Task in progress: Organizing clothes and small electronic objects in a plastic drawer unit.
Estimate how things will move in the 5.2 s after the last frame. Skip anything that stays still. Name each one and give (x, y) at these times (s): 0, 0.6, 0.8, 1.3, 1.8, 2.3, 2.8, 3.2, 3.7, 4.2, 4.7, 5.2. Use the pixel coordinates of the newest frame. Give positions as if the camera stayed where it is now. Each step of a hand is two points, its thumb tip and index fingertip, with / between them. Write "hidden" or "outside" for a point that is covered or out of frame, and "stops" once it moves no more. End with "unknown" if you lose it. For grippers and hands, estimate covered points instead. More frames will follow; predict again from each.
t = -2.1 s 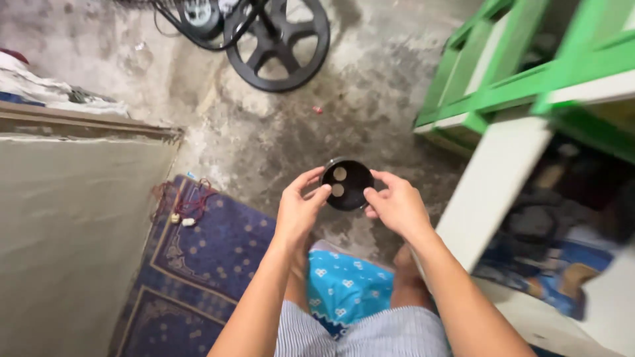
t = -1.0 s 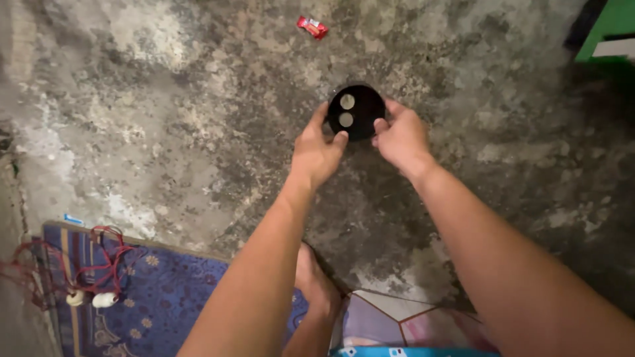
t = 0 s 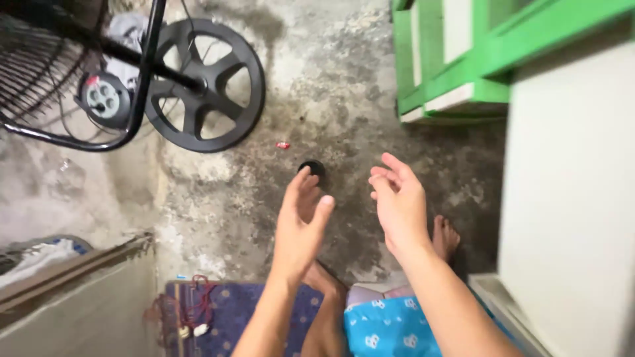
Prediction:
white oval earbud case: hidden outside outside outside outside (265, 234) (278, 200) stops
left hand: (330, 200)/(307, 169) outside outside outside outside (254, 241)/(249, 232) (272, 204)/(270, 201) (275, 203)/(267, 198) (288, 214)/(271, 197) (601, 270)/(585, 225) outside outside
right hand: (374, 176)/(383, 156) outside outside outside outside (266, 248)/(263, 228) (281, 202)/(276, 195) (284, 204)/(278, 190) (296, 200)/(299, 181) (628, 252)/outside outside outside

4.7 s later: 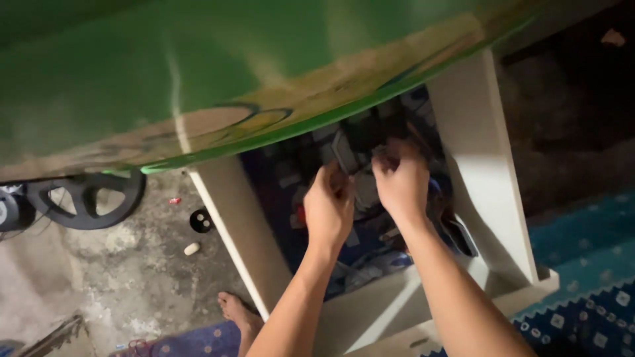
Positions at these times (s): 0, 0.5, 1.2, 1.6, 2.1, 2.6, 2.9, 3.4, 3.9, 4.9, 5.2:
black QWERTY phone: hidden (358, 135) (313, 210) (129, 326) (149, 293) (169, 244) (174, 229) stops
slim black keypad phone: hidden hidden (369, 140) hidden hidden hidden hidden hidden hidden (382, 127) (373, 151)
left hand: (350, 179)/(338, 164) (361, 149)/(351, 135) (297, 235)/(294, 207) outside/(70, 321) (142, 306)/(135, 302) (166, 256)/(160, 249) (176, 237)/(175, 234) (144, 255)/(137, 248) (113, 291)/(99, 267) (371, 148)/(368, 136) (360, 176)/(355, 165)
right hand: (375, 157)/(389, 143) (368, 146)/(380, 131) (332, 242)/(338, 223) (161, 346)/(171, 316) (160, 293)/(162, 286) (178, 248)/(178, 242) (179, 239)/(182, 230) (154, 254)/(159, 242) (146, 280)/(149, 253) (384, 145)/(397, 120) (376, 177)/(387, 170)

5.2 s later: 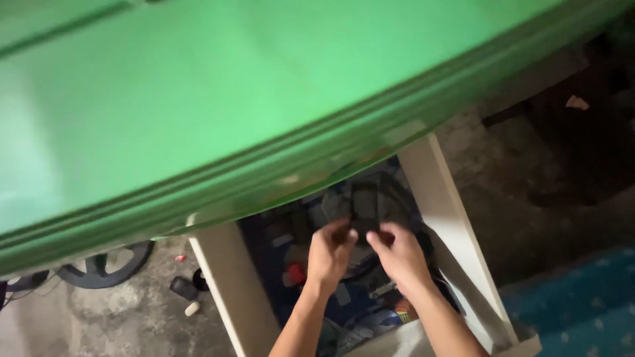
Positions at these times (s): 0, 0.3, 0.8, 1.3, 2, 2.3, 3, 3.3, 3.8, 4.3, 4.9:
slim black keypad phone: (365, 210) (325, 264) outside (175, 285) (214, 247) (212, 251) (211, 245) stops
small glossy black case: hidden hidden hidden hidden hidden hidden hidden hidden (300, 230) (307, 241) (175, 345)
left hand: (355, 234)/(350, 223) (304, 301)/(303, 279) outside (175, 300)/(170, 293) (217, 258)/(219, 253) (213, 262)/(213, 258) outside/(105, 324) outside/(168, 328) (300, 245)/(284, 229) (303, 261)/(289, 245) outside/(148, 344)
right hand: (370, 234)/(381, 227) (336, 299)/(339, 284) outside (190, 292)/(194, 283) (227, 255)/(226, 249) (223, 259)/(226, 256) (128, 328)/(134, 306) (195, 334)/(197, 306) (328, 228)/(316, 225) (324, 247)/(324, 241) outside/(222, 333)

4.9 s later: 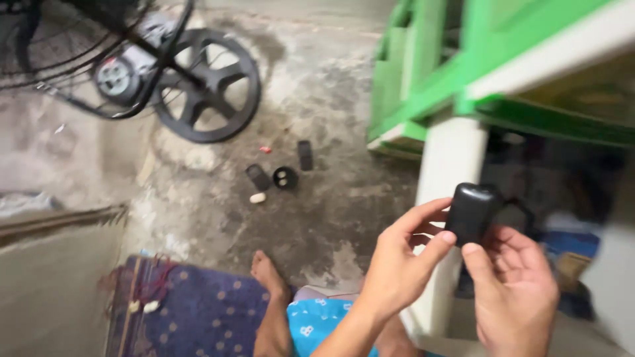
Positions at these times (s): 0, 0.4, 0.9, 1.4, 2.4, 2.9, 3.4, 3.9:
small glossy black case: (470, 214) (252, 206) (242, 198) stops
black smartwatch: hidden hidden hidden hidden hidden (463, 225) (514, 231) (453, 207)
left hand: (450, 239)/(448, 201) (249, 220)/(244, 209) (239, 209)/(235, 201) (242, 204)/(233, 198) (461, 229)/(462, 200) (469, 231)/(463, 219) (513, 224)/(509, 210) (441, 197)/(442, 180)
right hand: (472, 244)/(494, 225) (259, 215)/(264, 206) (245, 206)/(248, 200) (249, 202)/(252, 194) (459, 221)/(459, 201) (476, 243)/(470, 231) (509, 246)/(507, 234) (446, 231)/(448, 198)

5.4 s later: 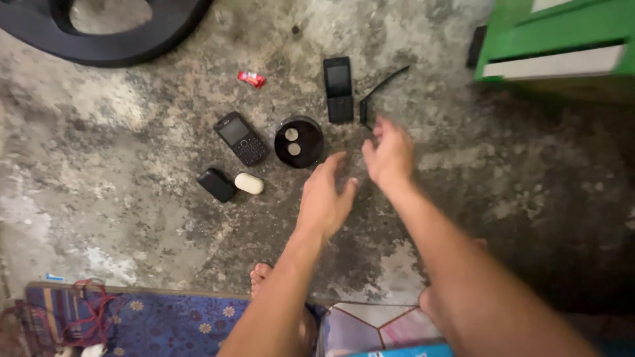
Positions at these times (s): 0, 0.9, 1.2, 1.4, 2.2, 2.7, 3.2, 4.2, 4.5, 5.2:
thin braided cord bracelet: hidden hidden hidden hidden outside outside (322, 189) (299, 126) stops

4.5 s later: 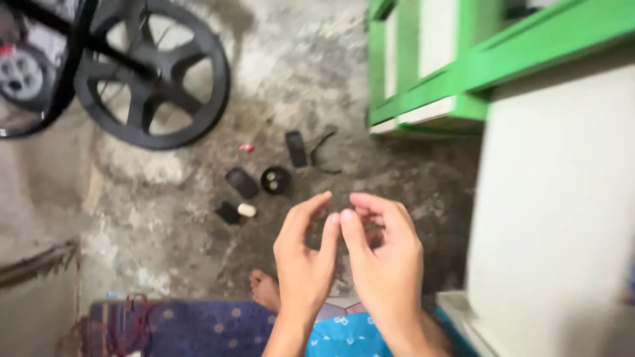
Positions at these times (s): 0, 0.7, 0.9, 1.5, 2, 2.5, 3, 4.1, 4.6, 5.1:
small silver toy car: hidden hidden hidden outside (261, 260) (261, 213) (261, 203) (266, 210) (266, 210) hidden
left hand: (337, 218)/(328, 195) outside outside (633, 349)/(616, 313) (257, 275)/(257, 264) (259, 226)/(255, 218) (263, 214)/(257, 207) (355, 275)/(332, 235) outside (585, 263)/(566, 243)
right hand: (350, 213)/(358, 197) (595, 252)/(593, 239) (549, 255)/(545, 254) outside (264, 279)/(267, 258) (262, 223)/(265, 212) (265, 206)/(267, 205) (351, 265)/(352, 231) outside (614, 254)/(611, 239)

